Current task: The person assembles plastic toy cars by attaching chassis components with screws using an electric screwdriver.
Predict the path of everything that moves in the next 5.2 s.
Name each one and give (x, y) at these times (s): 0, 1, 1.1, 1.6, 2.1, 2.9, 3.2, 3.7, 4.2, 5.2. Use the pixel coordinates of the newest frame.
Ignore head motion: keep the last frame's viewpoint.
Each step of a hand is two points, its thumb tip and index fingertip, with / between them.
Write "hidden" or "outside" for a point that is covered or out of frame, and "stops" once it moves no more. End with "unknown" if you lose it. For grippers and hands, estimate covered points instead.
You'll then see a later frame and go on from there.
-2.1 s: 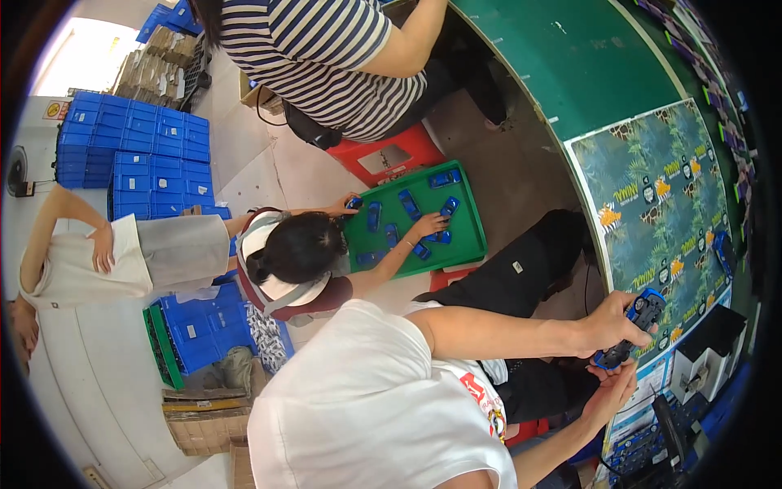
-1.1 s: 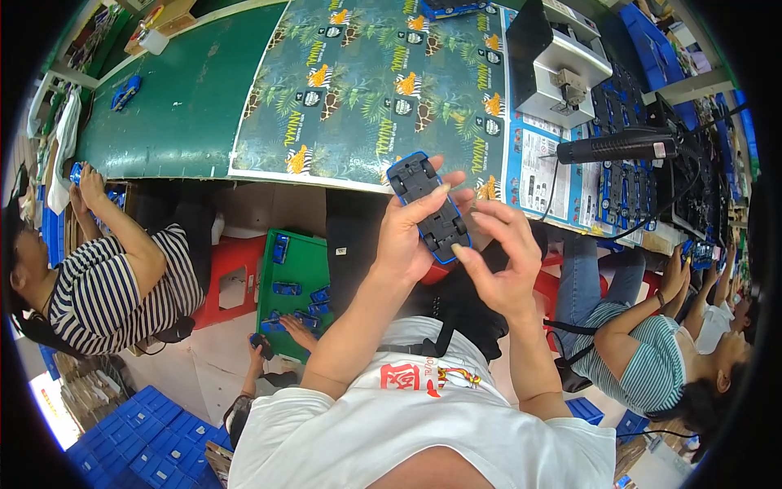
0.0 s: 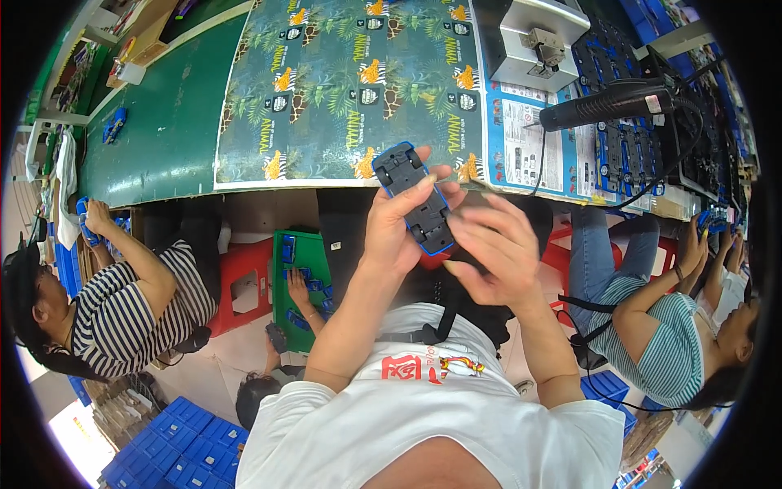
blue toy car with black chassis: (414, 199) (454, 151) (458, 149) (461, 143) (468, 148) (470, 151) (473, 154) (452, 139) (443, 131) (452, 130)
black electric screwdriver: (605, 106) (669, 87) (669, 81) (603, 23) (626, 87) (582, 91) (593, 101) (657, 61) (609, 32) (577, 148)
left hand: (426, 183)/(424, 152) (459, 122)/(460, 118) (465, 120)/(463, 115) (470, 119)/(470, 110) (480, 124)/(475, 111) (489, 133)/(483, 119) (492, 135)/(488, 121) (463, 138)/(453, 100) (456, 133)/(447, 101) (495, 132)/(480, 100)
right hand: (459, 256)/(468, 229) (719, 150)/(663, 50) (728, 152)/(672, 42) (667, 19)/outside (705, 140)/(613, 46) (608, 139)/(529, 78) (631, 177)/(537, 80) (689, 66)/(638, 24) (620, 1)/(587, 12) (664, 224)/(578, 141)

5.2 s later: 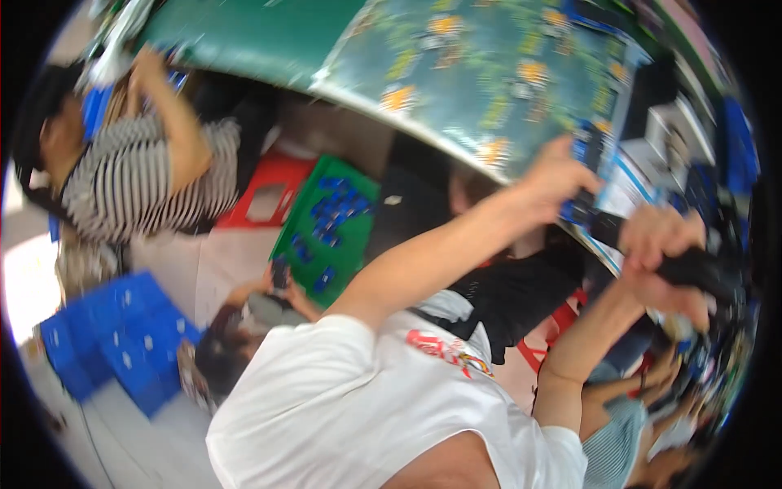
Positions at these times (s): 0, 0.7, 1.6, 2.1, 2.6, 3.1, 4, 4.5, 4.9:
blue toy car with black chassis: (584, 175) (563, 171) (370, 4) outside stops
black electric screwdriver: (672, 257) (658, 253) (661, 273) (655, 319) (645, 399) (659, 379) (720, 264) (731, 204) (723, 204)
blue toy car with black chassis: hidden hidden hidden hidden (659, 257) (636, 225) (587, 163) (575, 154) (575, 160)
left hand: (600, 191)/(599, 156) (603, 185)/(600, 152) (409, 71)/outside (517, 130)/(522, 107) (663, 257)/(659, 219) (638, 230)/(637, 209) (590, 160)/(587, 146) (583, 148)/(584, 139) (592, 149)/(586, 143)
right hand: (692, 342)/(670, 249) (691, 351)/(673, 260) (681, 331)/(666, 253) (667, 347)/(668, 301) (624, 432)/(649, 388) (659, 405)/(670, 367) (736, 266)/(737, 252) (739, 168)/(730, 170) (743, 180)/(730, 177)

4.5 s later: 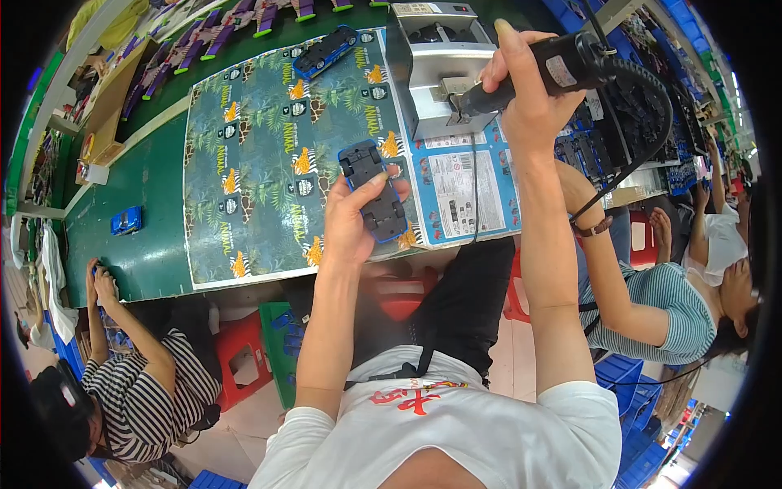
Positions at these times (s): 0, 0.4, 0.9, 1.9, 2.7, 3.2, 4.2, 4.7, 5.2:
black electric screwdriver: (532, 76) (521, 88) (485, 136) (478, 157) (545, 146) (530, 151) (530, 151) (532, 142) (540, 191)
blue toy car with black chassis: (373, 192) (377, 197) (386, 201) (390, 206) (376, 208) (404, 218) (412, 229) (381, 219) (405, 221)
left hand: (379, 178)/(381, 165) (386, 172)/(386, 166) (402, 178)/(400, 168) (408, 187)/(404, 176) (385, 190)/(392, 174) (427, 208)/(421, 187) (419, 206)/(423, 195) (376, 191)/(383, 178) (418, 198)/(418, 187)
right hand: (502, 34)/(500, 48) (519, 36)/(505, 54) (475, 103)/(472, 97) (410, 167)/(434, 147) (531, 124)/(527, 116) (491, 185)/(548, 160) (556, 153)/(580, 143) (477, 114)/(478, 124) (583, 190)/(550, 167)

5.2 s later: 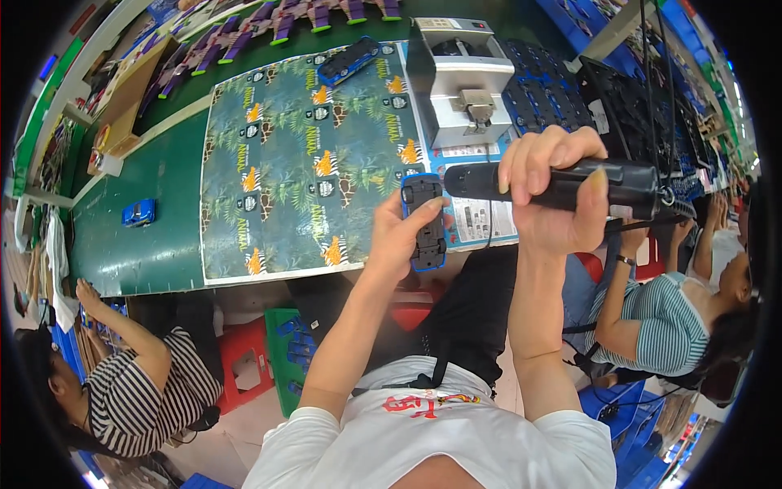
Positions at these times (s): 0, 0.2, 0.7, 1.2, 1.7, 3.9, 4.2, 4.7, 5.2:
black electric screwdriver: (556, 185) (537, 186) (516, 202) (578, 112) (523, 83) (552, 221) (545, 217) (533, 207) (622, 296)
blue toy car with black chassis: (424, 222) (421, 225) (423, 226) (390, 199) (384, 195) (373, 184) (297, 176) (109, 184) (109, 184)
left hand: (437, 201)/(436, 192) (440, 204)/(439, 194) (446, 208)/(444, 196) (407, 200)/(391, 168) (401, 198)/(387, 162) (330, 150)/(385, 144) (345, 195)/(330, 145) (301, 222)/(272, 194) (519, 209)/(518, 190)
right hand: (593, 182)/(564, 163) (539, 181)/(518, 163) (468, 233)/(482, 192) (578, 79)/(570, 83) (504, 48)/(507, 67) (543, 226)/(535, 204) (552, 218)/(544, 201) (546, 200)/(535, 188) (614, 334)/(601, 292)

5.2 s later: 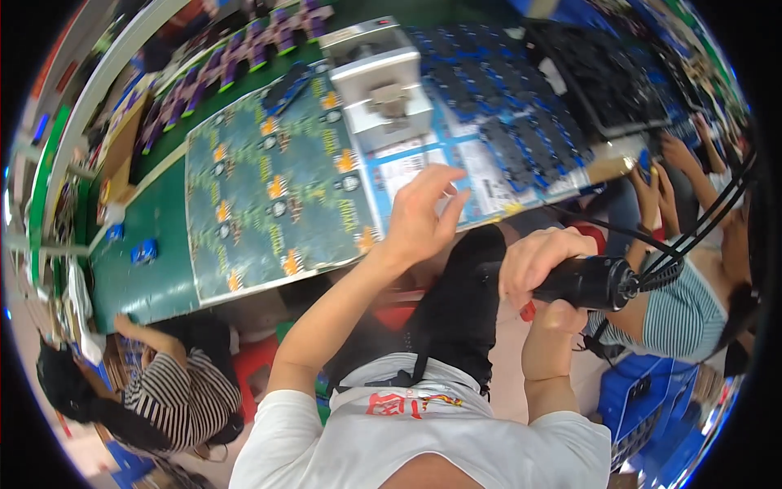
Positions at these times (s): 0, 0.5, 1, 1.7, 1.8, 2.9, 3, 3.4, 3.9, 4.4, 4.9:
black electric screwdriver: (568, 281) (600, 276) (510, 110) (426, 118) (419, 127) (380, 165) (374, 173) (378, 169) (464, 95) (420, 61) (411, 202)
blue toy car with black chassis: (508, 154) (515, 168) (353, 213) (347, 214) (347, 214) (336, 218) (336, 217) (323, 216) (327, 220) (326, 214) (315, 219)
left hand: (465, 197)/(461, 178) (521, 167)/(491, 141) (349, 180)/(364, 182) (369, 189)/(372, 179) (369, 191)/(372, 179) (376, 198)/(377, 186) (375, 198)/(374, 186) (363, 191)/(362, 178) (360, 212)/(352, 178) (359, 214)/(346, 170) (363, 206)/(348, 171)
right hand: (551, 329)/(537, 278) (561, 302)/(562, 276) (511, 78)/(497, 80) (423, 67)/(408, 88) (435, 80)/(411, 102) (332, 178)/(358, 163) (331, 190)/(349, 167) (315, 189)/(339, 170) (445, 64)/(442, 62) (382, 21)/(396, 48) (434, 183)/(401, 183)

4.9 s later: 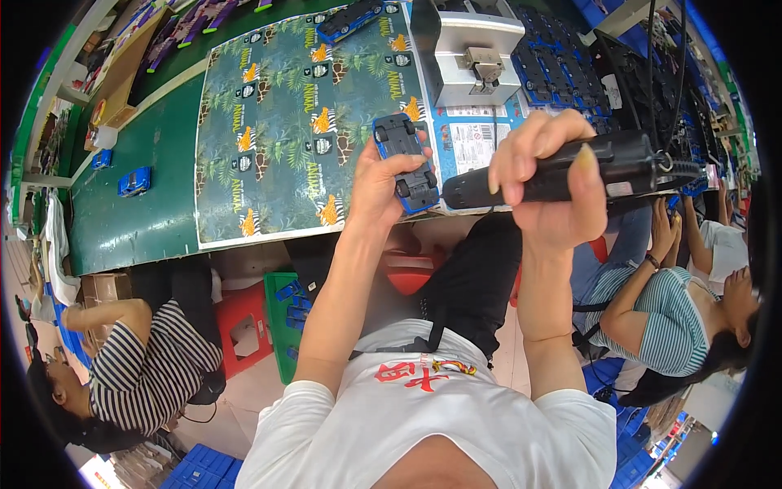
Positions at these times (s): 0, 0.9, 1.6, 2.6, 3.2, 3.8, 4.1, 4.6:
black electric screwdriver: (556, 174) (530, 181) (576, 225) (586, 278) (635, 266) (571, 151) (571, 152) (575, 141)
blue toy car with black chassis: (406, 165) (410, 167) (394, 111) (148, 161) stops
blue toy car with black chassis: hidden hidden hidden (598, 147) (594, 175) (415, 176) (426, 169) (431, 158)
left hand: (419, 161)/(402, 121) (413, 170)/(403, 126) (443, 144)/(408, 93) (466, 173)/(464, 150) (559, 155)/(538, 132) (399, 134)/(416, 142) (419, 147)/(424, 149) (426, 158)/(426, 147)
right hand: (590, 164)/(543, 151) (476, 212)/(478, 194) (597, 263)/(567, 215) (564, 336)/(554, 283) (614, 289)/(607, 265) (554, 122)/(557, 123) (557, 127)/(558, 125) (568, 130)/(563, 122)

